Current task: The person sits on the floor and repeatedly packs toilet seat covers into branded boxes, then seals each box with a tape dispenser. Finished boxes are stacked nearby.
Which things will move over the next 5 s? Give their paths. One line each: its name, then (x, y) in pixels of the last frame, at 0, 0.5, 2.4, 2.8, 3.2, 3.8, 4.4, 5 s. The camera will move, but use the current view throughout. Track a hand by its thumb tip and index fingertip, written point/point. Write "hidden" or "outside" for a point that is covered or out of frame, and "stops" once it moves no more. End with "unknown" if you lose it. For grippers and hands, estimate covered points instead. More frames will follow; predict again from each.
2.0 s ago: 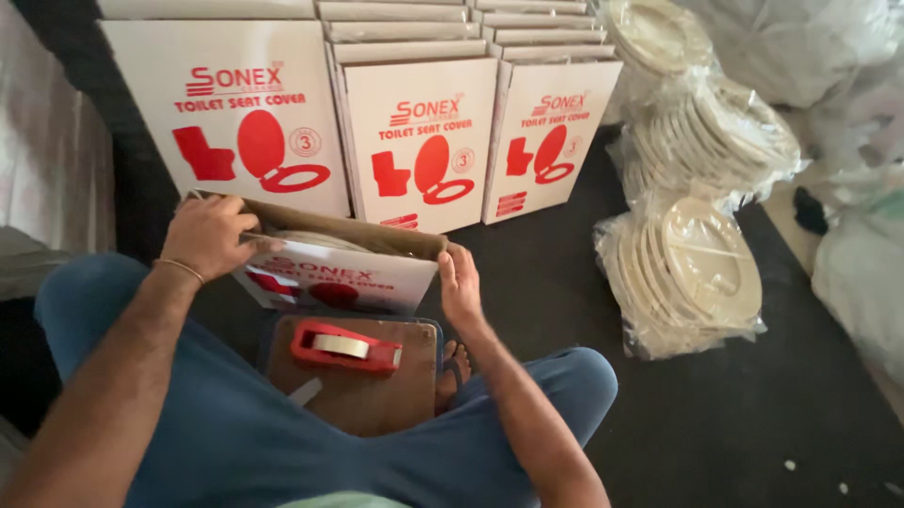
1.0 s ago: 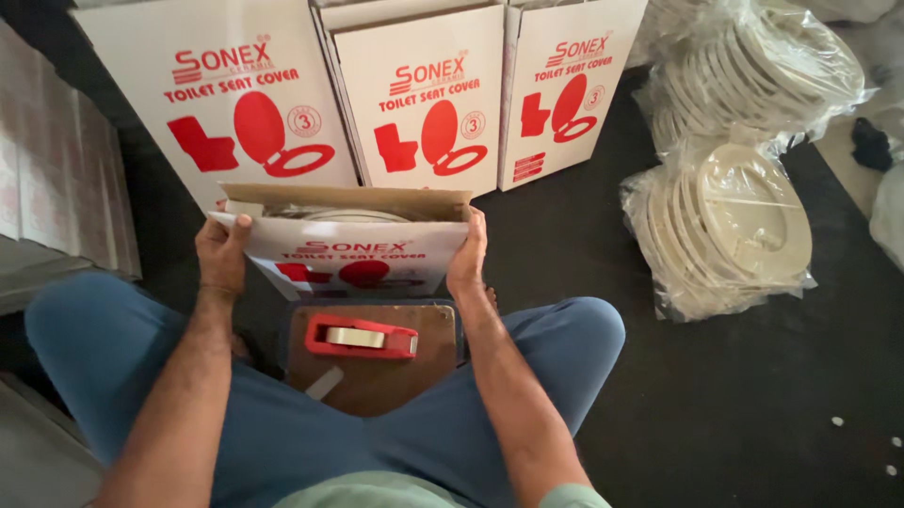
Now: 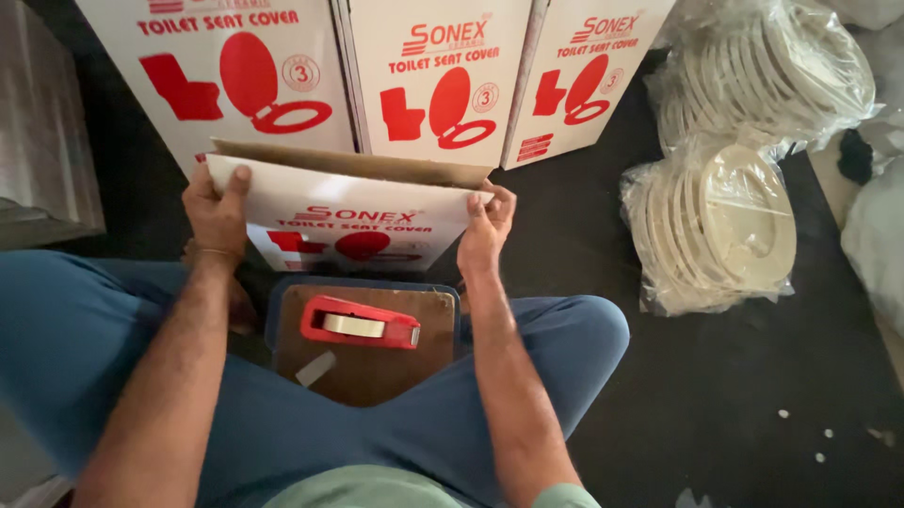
white Sonex toilet seat cover box: (353, 216) (352, 207) (332, 197) (344, 205) (354, 203) (380, 186) stops
left hand: (243, 169)/(239, 164) (244, 156)/(214, 146) (383, 190)/(378, 161) (393, 202)/(392, 152) (389, 194)/(404, 146) (412, 192)/(410, 131) (354, 218)/(357, 152) (358, 220)/(350, 145)
right hand: (477, 196)/(482, 187) (473, 186)/(485, 181) (421, 341)/(433, 342) (440, 322)/(450, 321) (423, 174)/(424, 192) (426, 293)/(427, 289) (437, 337)/(449, 336) (372, 212)/(384, 221)

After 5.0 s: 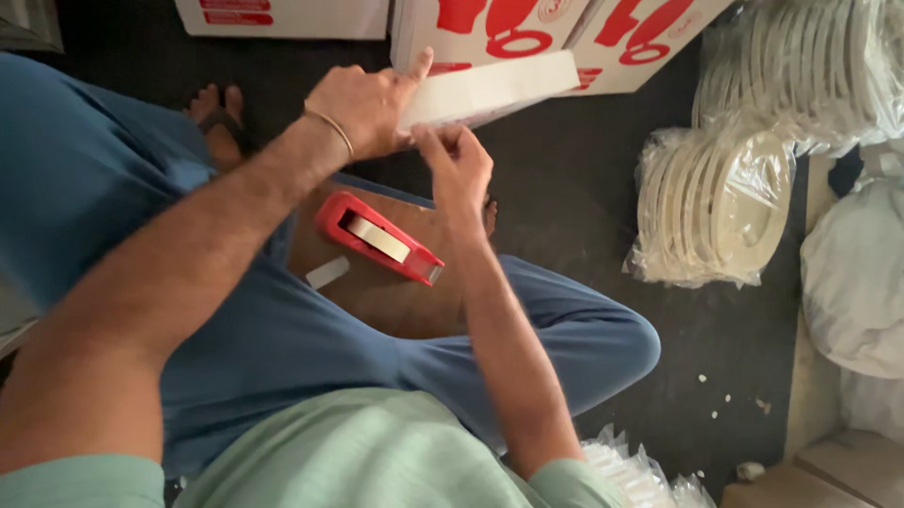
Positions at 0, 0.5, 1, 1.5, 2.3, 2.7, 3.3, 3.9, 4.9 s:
white Sonex toilet seat cover box: (445, 102) (452, 108) (423, 90) outside outside outside hidden hidden hidden
white Sonex toilet seat cover box: (487, 25) (487, 25) (487, 25) (487, 25) (487, 25) (487, 25) outside (454, 171) (423, 165)
left hand: (409, 141)/(427, 50) (435, 90)/(415, 92) (432, 60)/(441, 21) unknown
right hand: (425, 135)/(433, 149) (423, 141)/(443, 149) (510, 195)/(521, 210) (508, 209)/(517, 224) (492, 214)/(504, 229) (496, 208)/(507, 215) (528, 167)/(533, 170) (566, 188)/(583, 187) (541, 210)/(525, 195)

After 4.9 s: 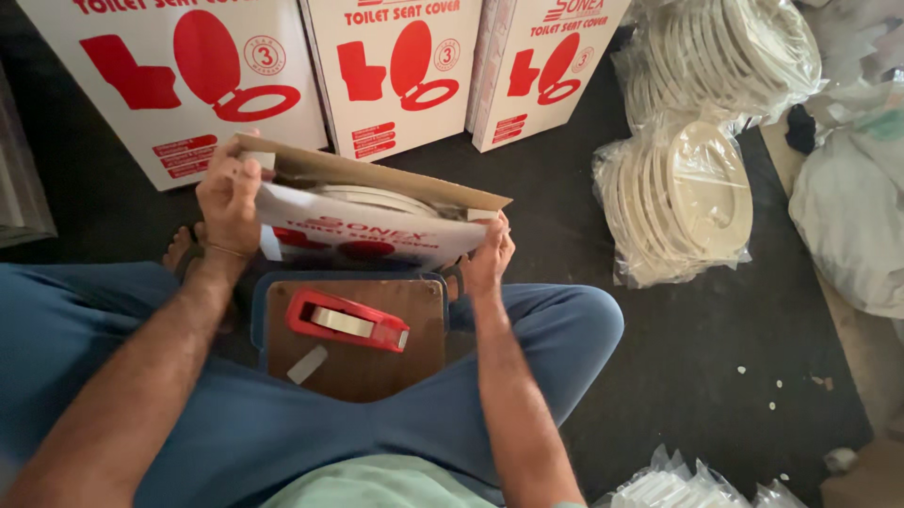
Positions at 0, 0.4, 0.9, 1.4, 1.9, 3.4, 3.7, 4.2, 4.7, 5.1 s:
white Sonex toilet seat cover box: (367, 214) (372, 214) (370, 228) (333, 212) (326, 199) (375, 181) (374, 182) (376, 177) (383, 172) (368, 179)
left hand: (251, 164)/(258, 146) (270, 161)/(264, 144) (370, 235)/(338, 193) (379, 220)/(399, 173) (380, 199)/(382, 151) (378, 201)/(373, 132) (354, 207)/(336, 148) (357, 205)/(333, 163) (362, 205)/(339, 163) (382, 167)/(354, 152)
right hand: (492, 221)/(477, 213) (486, 217)/(500, 203) (509, 200)/(489, 214) (485, 234)/(488, 236) (396, 327)/(392, 319) (398, 309)/(388, 302) (411, 323)/(418, 318) (417, 261)/(418, 262) (368, 191)/(373, 200) (394, 223)/(423, 232)

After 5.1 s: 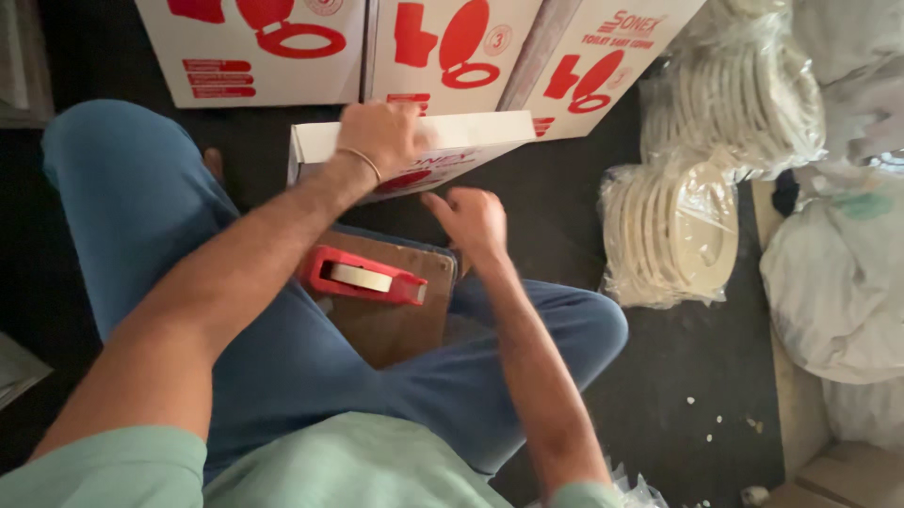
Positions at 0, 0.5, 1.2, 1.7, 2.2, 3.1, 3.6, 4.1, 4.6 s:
white Sonex toilet seat cover box: (410, 152) outside outside outside outside hidden hidden hidden hidden
white Sonex toilet seat cover box: (449, 45) (449, 45) (449, 45) (449, 45) (449, 45) (431, 105) (419, 145) (373, 189) (361, 184)
left hand: (433, 145)/(408, 123) outside outside outside outside unknown
right hand: (428, 202)/(452, 218) (489, 240)/(501, 248) (479, 241)/(489, 259) (473, 240)/(486, 256) (472, 239)/(483, 254) (475, 217)/(484, 224) (502, 216)/(517, 210) (469, 241)/(481, 220) (449, 234)/(448, 226)

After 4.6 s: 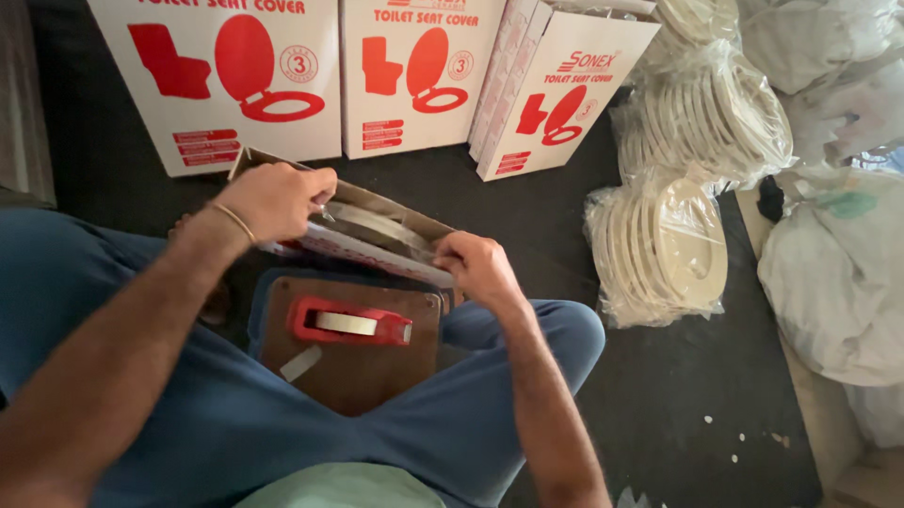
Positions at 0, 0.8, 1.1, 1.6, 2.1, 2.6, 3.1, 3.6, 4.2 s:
white Sonex toilet seat cover box: (360, 226) (373, 205) (380, 210) (377, 228) (372, 237) (358, 237) (354, 211) (350, 210) (351, 218)
left hand: (323, 207)/(327, 202) (299, 132)/(270, 114) (289, 149)/(280, 132) (262, 139)/(272, 140) (400, 270)/(425, 213) (391, 231)/(416, 199) (396, 209)/(422, 177) (399, 217)/(420, 177) (399, 222)/(434, 192)
right hand: (446, 260)/(444, 253) (482, 222)/(509, 225) (493, 221)/(484, 219) (497, 226)/(500, 222) (435, 251)/(454, 226) (409, 260)/(423, 208) (399, 340)/(398, 327) (435, 294)/(435, 290) (418, 231)/(429, 237)

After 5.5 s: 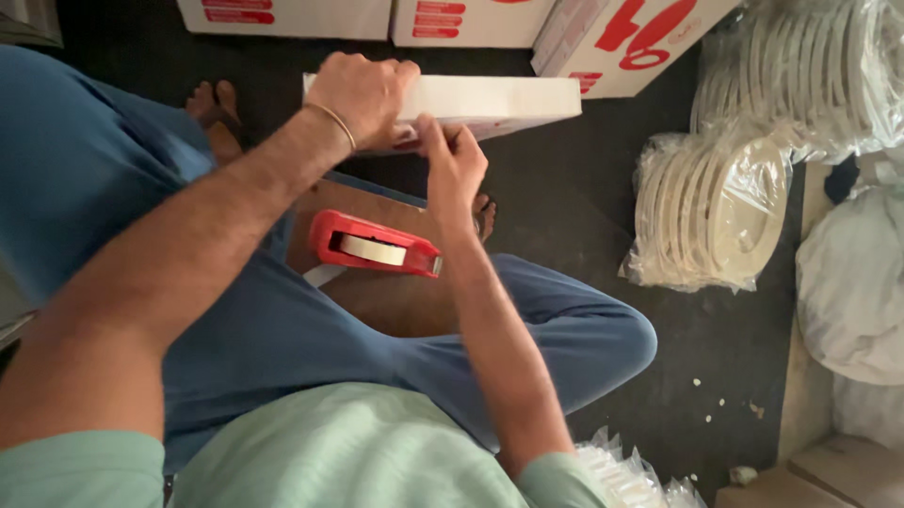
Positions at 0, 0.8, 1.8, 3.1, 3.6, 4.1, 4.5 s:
white Sonex toilet seat cover box: (441, 107) (415, 124) outside hidden hidden hidden hidden
white Sonex toilet seat cover box: (285, 14) (285, 14) (285, 14) (285, 14) (285, 14) outside outside
left hand: (410, 132)/(400, 79) (441, 143)/(428, 96) unknown
right hand: (427, 127)/(426, 141) (484, 196)/(494, 216) (480, 208)/(491, 215) (493, 173)/(496, 178) (495, 193)/(497, 193) (488, 192)/(493, 190) (486, 191)/(493, 188)

